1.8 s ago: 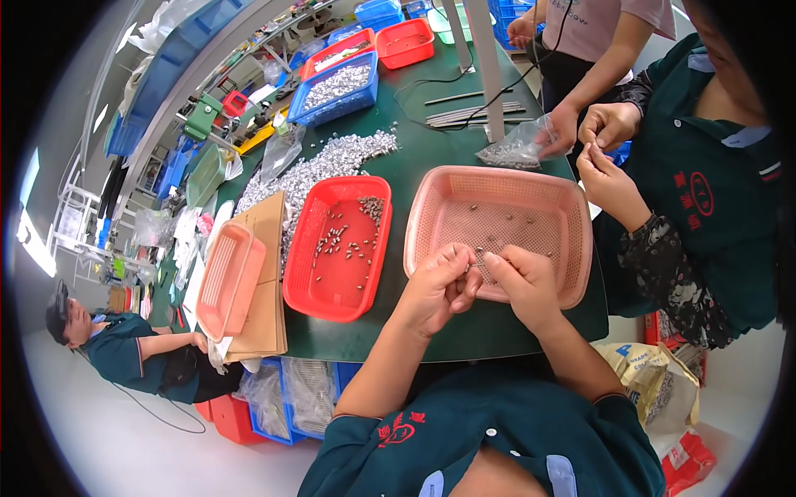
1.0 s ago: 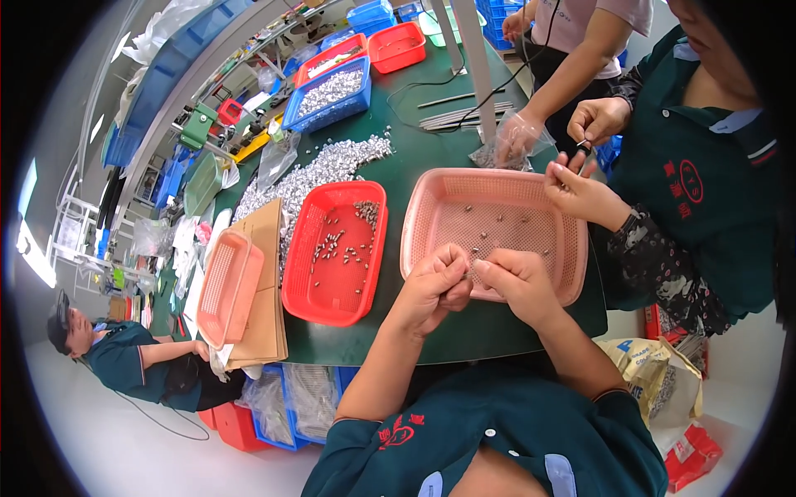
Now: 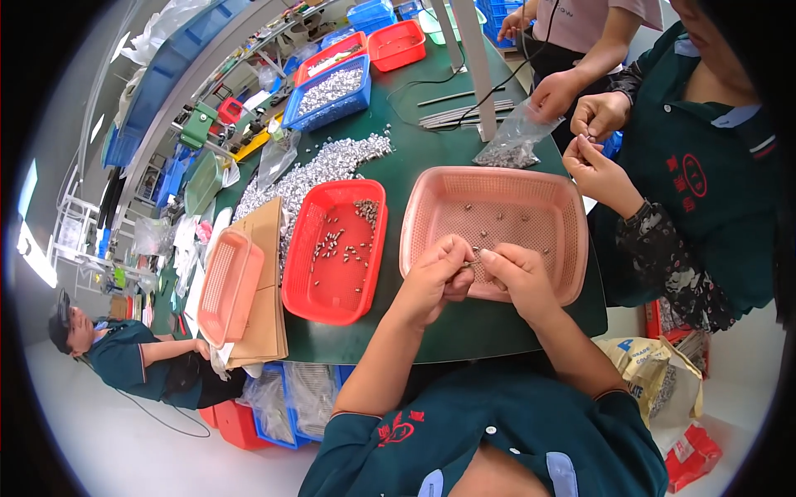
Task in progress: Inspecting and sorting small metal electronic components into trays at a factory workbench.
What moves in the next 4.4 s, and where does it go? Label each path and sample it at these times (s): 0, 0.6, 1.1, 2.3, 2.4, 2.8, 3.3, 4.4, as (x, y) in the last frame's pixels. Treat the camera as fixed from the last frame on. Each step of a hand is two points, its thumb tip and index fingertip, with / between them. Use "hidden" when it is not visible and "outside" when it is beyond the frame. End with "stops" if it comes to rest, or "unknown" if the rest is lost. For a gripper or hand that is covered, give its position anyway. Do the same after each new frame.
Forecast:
thin metal gauge pin: (476, 253) (492, 246) (472, 270) (502, 258) (494, 268) hidden hidden hidden
small metal component: (471, 255) (463, 254) (405, 252) hidden hidden hidden hidden hidden
left hand: (463, 246)/(467, 258) (450, 253)/(454, 251) (382, 242)/(401, 249) (381, 250)/(379, 247) (351, 250)/(343, 239) (516, 157)/(525, 146) (550, 99)/(550, 104) (515, 163)/(507, 153)
right hand: (487, 255)/(491, 278) (500, 248)/(503, 270) (480, 262)/(485, 281) (511, 254)/(517, 279) (507, 262)/(513, 283) (497, 278)/(511, 295) (504, 285)/(513, 295) (493, 295)/(501, 302)

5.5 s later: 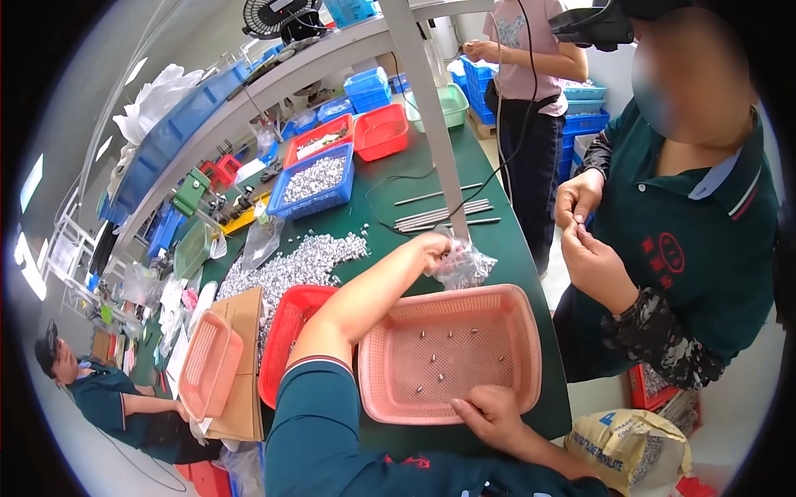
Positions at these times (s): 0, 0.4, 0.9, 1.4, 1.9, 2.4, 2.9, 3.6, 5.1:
clear plastic bag of metal parts: (461, 263) (448, 259) (438, 257) stops
thin metal gauge pin: hidden hidden hidden (423, 400) (401, 404) (418, 392) (424, 389) (416, 392) (429, 389)
handful of small metal components: hidden hidden (382, 282) (395, 411) (395, 421) (403, 412) (349, 393) (407, 403) hidden
left hand: (461, 244)/(463, 249) (445, 247)/(441, 253) (379, 256)/(390, 276) (389, 385)/(398, 407) (390, 388)/(398, 420) (409, 379)/(407, 415) (329, 355)/(345, 388) (390, 364)/(405, 394) (413, 385)/(417, 394)
right hand: (457, 405)/(467, 409) (455, 405)/(468, 410) (460, 390)/(472, 399) (433, 397)/(441, 406) (408, 405)/(426, 409) (427, 391)/(442, 402) (434, 385)/(444, 398) (426, 393)/(436, 401) (435, 389)/(445, 400)

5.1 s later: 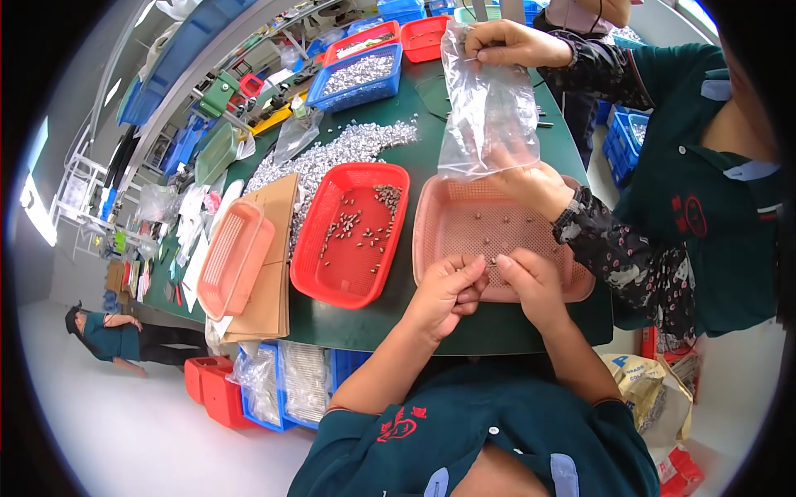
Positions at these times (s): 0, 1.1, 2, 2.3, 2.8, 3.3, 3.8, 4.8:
thin metal gauge pin: (491, 262) (487, 262) (489, 276) (484, 263) (489, 255) (510, 246) (493, 259) (495, 254)
handful of small metal components: hidden (454, 276) (462, 293) (445, 284) (420, 270) (397, 257) (446, 262) (478, 265)
left hand: (475, 257)/(477, 268) (450, 251)/(472, 262) (465, 266)/(474, 275) (469, 255)/(473, 264) (476, 254)/(481, 261) (395, 229)/(409, 243) (448, 243)/(462, 238) (478, 240)/(481, 247)
right hand: (498, 261)/(505, 278) (501, 259)/(503, 277) (503, 270)/(508, 292) (495, 261)/(506, 278) (498, 251)/(504, 268) (519, 245)/(522, 268) (505, 256)/(507, 275) (506, 254)/(517, 268)

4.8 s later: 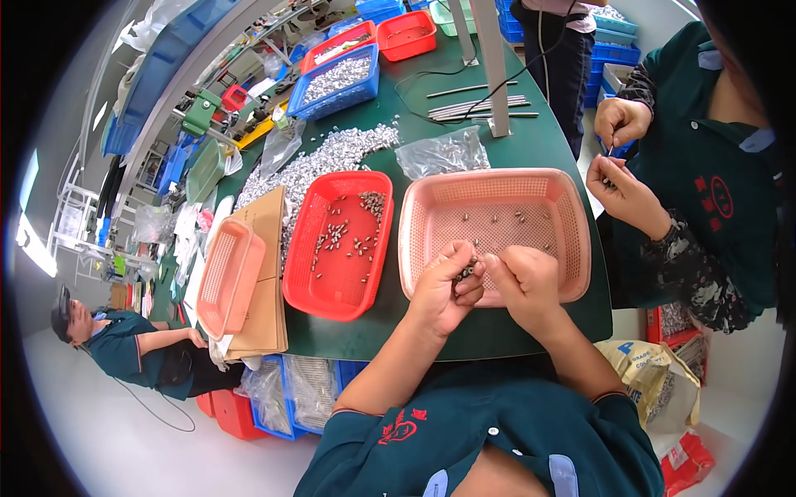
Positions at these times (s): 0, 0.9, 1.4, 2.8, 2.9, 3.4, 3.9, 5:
thin metal gauge pin: (481, 260) (500, 247) (481, 255) (495, 260) (490, 260) (478, 261) stops
handful of small metal components: (465, 271) (458, 270) (455, 275) (367, 262) (362, 264) (442, 278) (445, 295) hidden
left hand: (464, 245)/(468, 252) (461, 246)/(473, 258) (458, 250)/(468, 255) (352, 235)/(376, 246) (346, 239)/(371, 247) (444, 252)/(454, 255) (457, 254)/(466, 254) (464, 257)/(465, 266)
right hand: (492, 259)/(505, 272) (512, 241)/(515, 261) (493, 255)/(496, 271) (506, 250)/(511, 270) (503, 251)/(507, 270) (491, 258)/(492, 274) (491, 253)/(494, 271) (496, 251)/(502, 270)

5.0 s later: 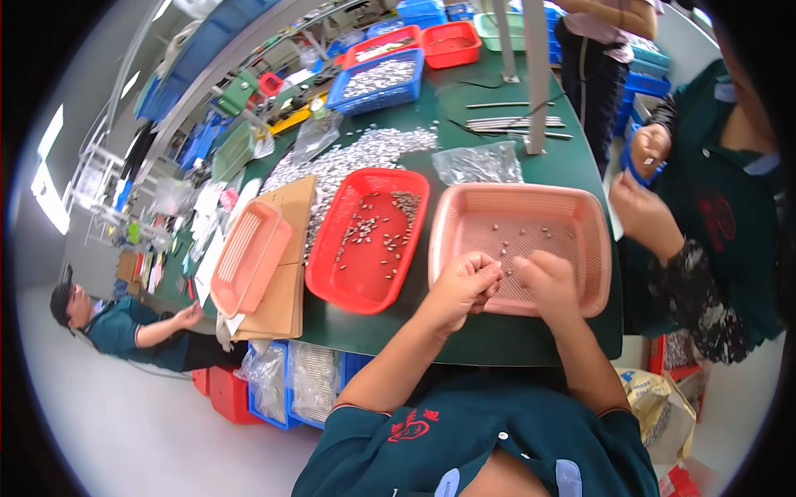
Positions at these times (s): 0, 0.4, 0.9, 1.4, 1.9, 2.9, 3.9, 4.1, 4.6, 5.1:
left hand: (493, 263)/(492, 272) (381, 218)/(390, 216) (474, 262)/(491, 261) (485, 261)/(490, 279) (494, 260)/(493, 281) (470, 261)/(479, 257) (498, 268)/(493, 271) (497, 267)/(494, 270) (495, 268)/(493, 266) (361, 223)/(377, 224)
right hand: (523, 260)/(527, 279) (526, 262)/(527, 278) (517, 265)/(516, 282) (515, 266)/(518, 284) (512, 268)/(523, 281) (521, 266)/(523, 287) (513, 272)/(522, 286) (511, 273)/(515, 287) (533, 256)/(531, 272) (531, 259)/(534, 279)

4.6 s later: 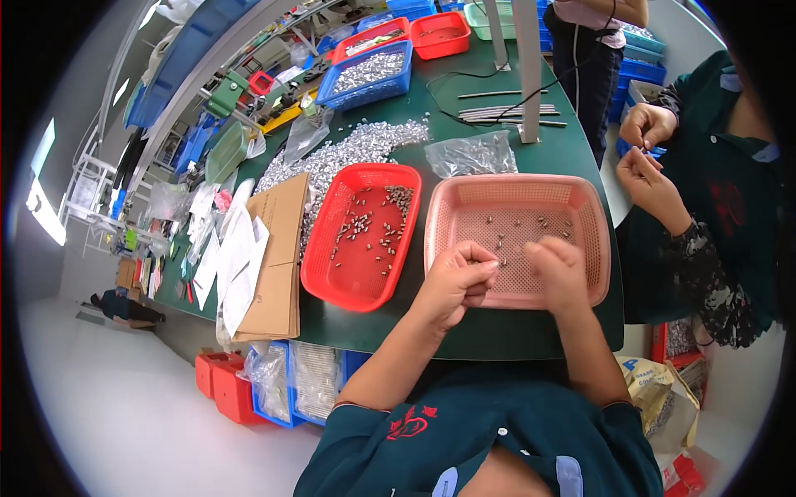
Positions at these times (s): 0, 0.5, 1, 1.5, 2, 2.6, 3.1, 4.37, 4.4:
thin metal gauge pin: (519, 255) (515, 257) (493, 258) (490, 260) (494, 257) (512, 255) (504, 256) (497, 256) (496, 256)
left hand: (490, 261)/(488, 259) (353, 221)/(369, 221) (463, 248)/(470, 254) (479, 250)/(474, 264) (488, 257)/(489, 266) (474, 243)/(481, 254) (476, 250)/(485, 257) (485, 253)/(485, 258) (486, 254)/(486, 258)
right hand: (528, 248)/(528, 264) (527, 251)/(530, 271) (506, 259)/(504, 272) (499, 263)/(514, 280) (503, 260)/(505, 274) (526, 249)/(525, 268) (516, 255)/(517, 273) (505, 257)/(512, 270) (505, 257)/(511, 270)

